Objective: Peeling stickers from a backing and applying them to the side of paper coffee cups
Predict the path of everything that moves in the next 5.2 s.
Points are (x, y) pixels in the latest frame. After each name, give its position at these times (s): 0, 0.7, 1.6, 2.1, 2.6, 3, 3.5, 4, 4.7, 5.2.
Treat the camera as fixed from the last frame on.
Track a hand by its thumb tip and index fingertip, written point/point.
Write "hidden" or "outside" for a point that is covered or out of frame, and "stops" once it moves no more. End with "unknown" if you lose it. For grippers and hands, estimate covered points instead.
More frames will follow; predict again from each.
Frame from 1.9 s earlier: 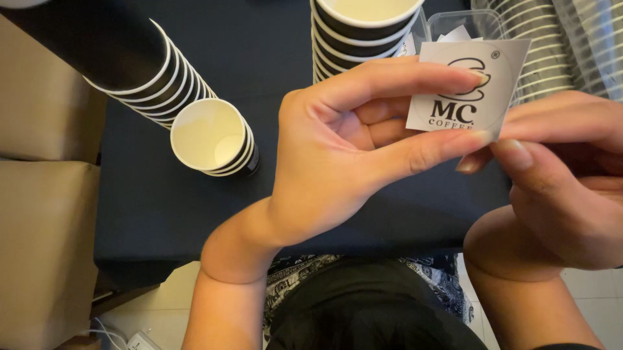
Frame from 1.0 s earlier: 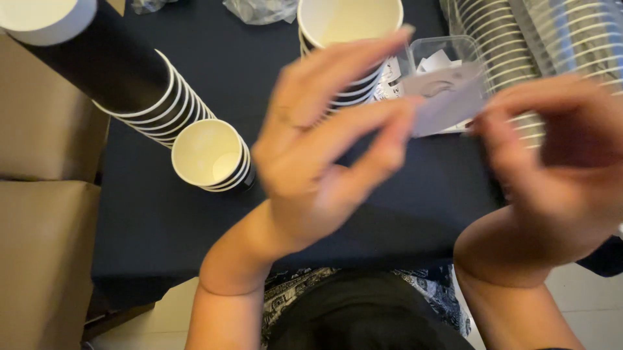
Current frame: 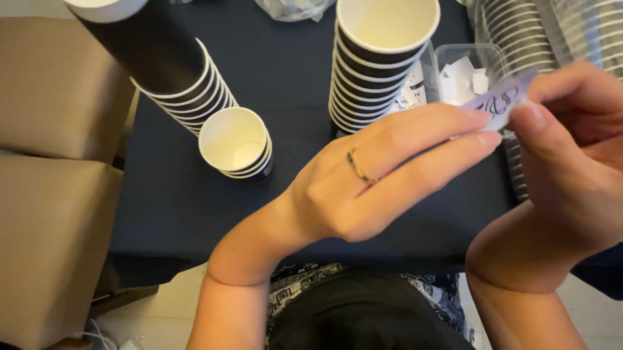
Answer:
white MC Coffee logo sticker: (498, 103) outside outside outside (581, 100) (483, 165) (479, 149) (466, 140) (396, 206) (387, 193)
black paper cup: (146, 41) (137, 13) (339, 94) (374, 32) (411, 54) (458, 100) (462, 101) (459, 110) (384, 196) (381, 176)
tall stack of black paper cups: (170, 70) (159, 57) (179, 69) stops
left hand: (447, 158)/(487, 136) (222, 77)/(133, 38) (328, 225)/(310, 139) (373, 73)/outside (388, 33)/outside (446, 96)/(408, 13) (472, 155)/(428, 17) (454, 119)/(426, 23) (377, 205)/(353, 158) (373, 194)/(357, 149)
right hand: (524, 108)/(524, 112) (126, 88)/outside (405, 178)/(591, 28) (374, 112)/outside (507, 198)/(604, 105) (538, 158)/(529, 176) (518, 138)/(523, 151) (509, 97)/(517, 135) (384, 205)/(416, 216) (381, 187)/(403, 152)

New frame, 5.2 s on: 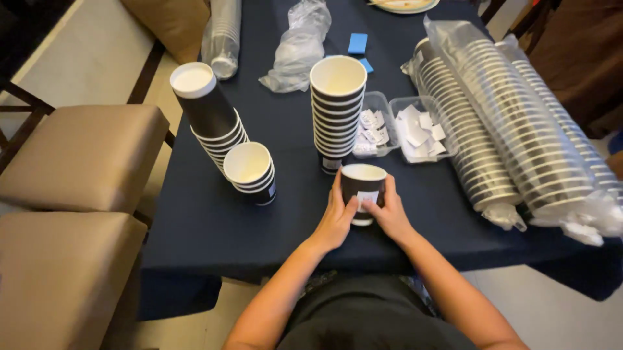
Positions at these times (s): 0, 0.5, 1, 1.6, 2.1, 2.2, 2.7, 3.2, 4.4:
black paper cup: (363, 192) (364, 195) (380, 189) (340, 229) (239, 158) (243, 164) (246, 158) stops
white MC Coffee logo sticker: hidden hidden hidden hidden hidden hidden (354, 168) (346, 186) (347, 186)
left hand: (355, 199)/(340, 168) (353, 197)/(340, 169) (337, 212)/(320, 180) (334, 252)/(322, 192) (262, 160)/(206, 145) (266, 166)/(210, 150) (363, 190)/(363, 173) (356, 192)/(347, 181) (356, 192)/(346, 180)
right hand: (363, 199)/(377, 173) (387, 182)/(377, 181) (365, 205)/(398, 170) (363, 252)/(347, 216) (370, 144)/(381, 137) (379, 140)/(383, 143) (357, 186)/(357, 181) (359, 193)/(358, 191) (361, 193)/(359, 192)

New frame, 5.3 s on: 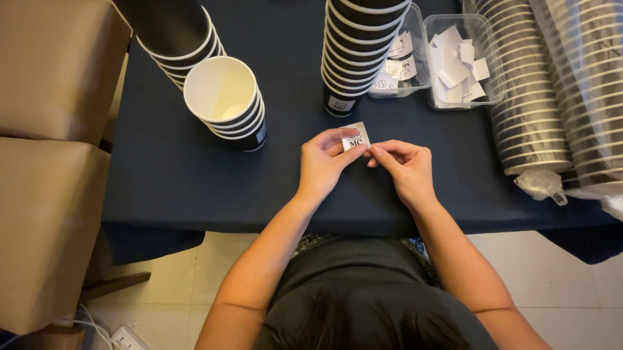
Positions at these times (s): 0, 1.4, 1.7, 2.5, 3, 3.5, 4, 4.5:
black paper cup: (165, 21) (165, 21) (165, 21) (165, 21) outside (80, 115) (318, 214) (414, 211)
tall stack of black paper cups: (177, 41) (177, 41) (177, 41) (177, 41) (168, 25) (116, 123) (243, 190) (232, 186)
white MC Coffee logo sticker: (355, 137) (344, 125) (364, 132) (363, 177) (373, 171) (374, 170) (354, 197) (532, 209)
left hand: (367, 148)/(356, 131) (324, 128)/(330, 127) (354, 146)/(352, 144) (339, 192)/(324, 168) (207, 50)/(161, 2) (159, 125)/(64, 124) (290, 224)/(269, 199) (252, 181)/(196, 153)
right hand: (373, 149)/(370, 147) (528, 67)/(519, 67) (456, 99)/(458, 91) (370, 176)/(374, 174) (378, 174)/(377, 175) (377, 179)/(383, 172) (311, 256)/(364, 193) (412, 259)/(527, 202)

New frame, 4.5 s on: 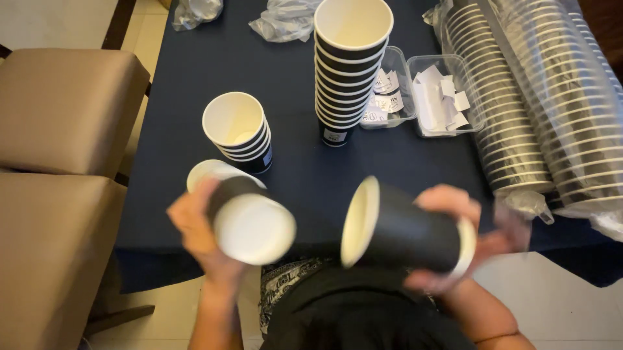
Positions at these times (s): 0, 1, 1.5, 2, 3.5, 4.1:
black paper cup: (407, 231) (344, 185) (330, 188) (338, 183) (340, 181) (346, 182)
tall stack of black paper cups: (238, 212) (161, 150) stops
white MC Coffee logo sticker: (513, 226) (399, 184) (392, 188) (375, 196) (378, 188) (375, 189)
left hand: (257, 208)/(207, 182) (344, 194)/(329, 173) (305, 183)/(316, 167) (350, 191)/(327, 162) (337, 188)/(325, 160) (339, 188)/(326, 158)
right hand: (409, 279)/(506, 219) (347, 219)/(404, 185) (397, 187)/(397, 186) (381, 190)/(386, 192) (387, 181)/(388, 177) (381, 184)/(382, 178)

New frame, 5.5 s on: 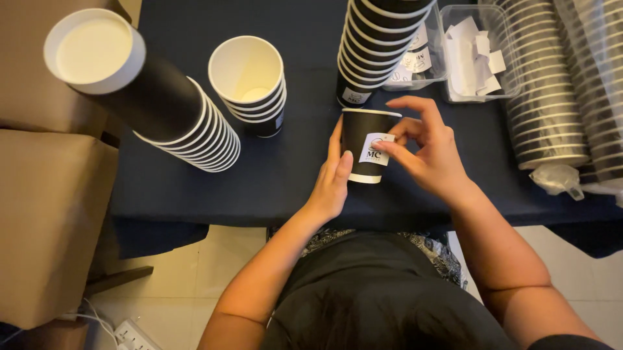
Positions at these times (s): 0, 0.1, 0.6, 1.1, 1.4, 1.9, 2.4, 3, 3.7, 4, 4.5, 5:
black paper cup: (368, 146) (367, 145) (366, 145) (375, 160) (374, 158) (382, 163) (300, 167) (246, 33) (294, 12) (301, 17) stops
short stack of black paper cups: (251, 89) (251, 89) (251, 89) (251, 89) (251, 89) (251, 89) (251, 89) (270, 69) (300, 38) (309, 44) stops
white MC Coffee logo sticker: (377, 149) (376, 148) (373, 146) (377, 164) (377, 160) (388, 173) (326, 180) hidden hidden hidden hidden hidden
white MC Coffee logo sticker: hidden hidden hidden hidden hidden hidden hidden hidden hidden (405, 60) (396, 146) (358, 136)
left hand: (347, 154)/(343, 119) (349, 154)/(343, 119) (359, 155)/(340, 118) (360, 170)/(353, 129) (361, 171)/(352, 131) (376, 185)/(355, 136) (338, 212)/(277, 145) (291, 57)/(193, 41) (322, 48)/outside (325, 115)/(301, 84) (389, 155)/(390, 150) (364, 144)/(367, 134)
right hand: (377, 145)/(392, 104) (377, 143)/(391, 102) (374, 143)/(385, 102) (379, 159)/(415, 125) (391, 146)/(418, 115) (379, 142)/(446, 102) (403, 156)/(430, 128) (400, 154)/(407, 135) (391, 82)/(394, 64) (408, 63)/(407, 60) (403, 151)/(395, 127) (363, 149)/(365, 145)

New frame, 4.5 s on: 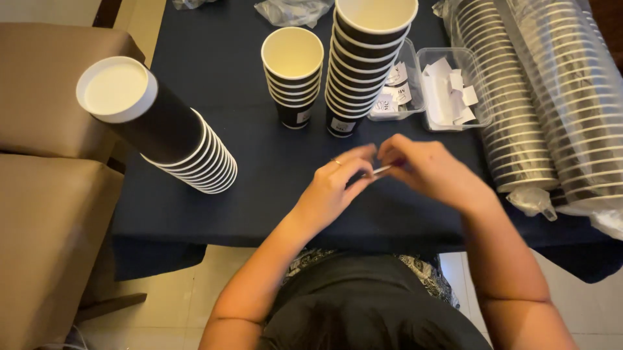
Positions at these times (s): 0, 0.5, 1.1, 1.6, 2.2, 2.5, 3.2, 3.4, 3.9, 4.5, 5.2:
white MC Coffee logo sticker: (381, 170) (348, 161) (349, 157) (351, 158) (352, 157) (351, 157) (353, 159) (365, 166) (350, 159) (344, 153) (366, 166)
white sticker backing paper: hidden hidden hidden hidden hidden hidden hidden hidden (367, 162) (443, 115) (443, 115)
left hand: (375, 178)/(375, 174) (354, 169)/(356, 160) (356, 170)/(352, 148) (360, 169)/(351, 144) (360, 170)/(351, 144) (360, 169)/(351, 144) (361, 171)/(354, 153) (363, 172)/(362, 163) (337, 157)/(339, 158) (329, 159)/(334, 155) (364, 186)/(357, 163)
right hand: (389, 175)/(380, 153) (354, 173)/(355, 170) (362, 174)/(361, 169) (367, 173)/(366, 169) (367, 172)/(366, 170) (366, 172)/(365, 169) (367, 171)/(367, 169) (365, 173)/(365, 170) (380, 165)/(382, 164) (464, 113)/(477, 104) (382, 170)/(382, 168)

